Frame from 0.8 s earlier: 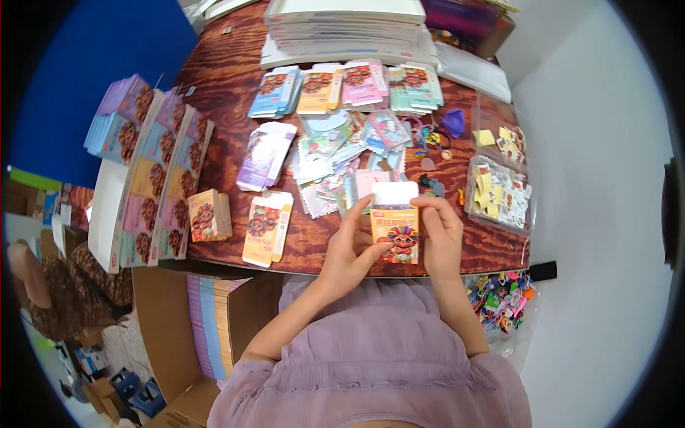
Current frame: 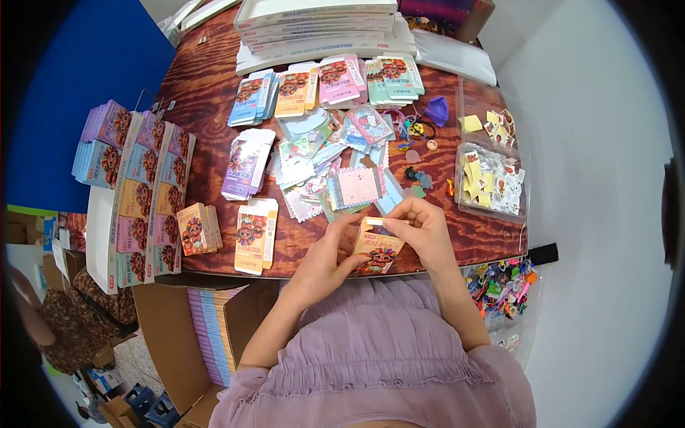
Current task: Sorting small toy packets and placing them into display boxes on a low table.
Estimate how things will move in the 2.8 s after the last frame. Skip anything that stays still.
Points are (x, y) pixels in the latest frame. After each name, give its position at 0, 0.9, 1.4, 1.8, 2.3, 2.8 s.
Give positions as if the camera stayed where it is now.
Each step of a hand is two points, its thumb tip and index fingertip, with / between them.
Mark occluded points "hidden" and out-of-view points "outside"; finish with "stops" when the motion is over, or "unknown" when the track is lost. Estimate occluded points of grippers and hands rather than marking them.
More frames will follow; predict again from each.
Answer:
orange toy box: (378, 247) (306, 245) (185, 231) stops
orange toy box: (254, 238) (254, 238) (250, 241) (269, 256) (322, 260) (344, 250)
left hand: (364, 258)/(355, 216) (282, 248)/(265, 216) (183, 238)/(162, 226) (278, 279)/(263, 243) (339, 274)/(340, 256) (325, 248)/(330, 230)
right hand: (387, 222)/(389, 220) (343, 227)/(332, 216) (262, 249)/(246, 215) (289, 245)/(280, 242) (338, 243)/(338, 234) (360, 230)/(359, 223)

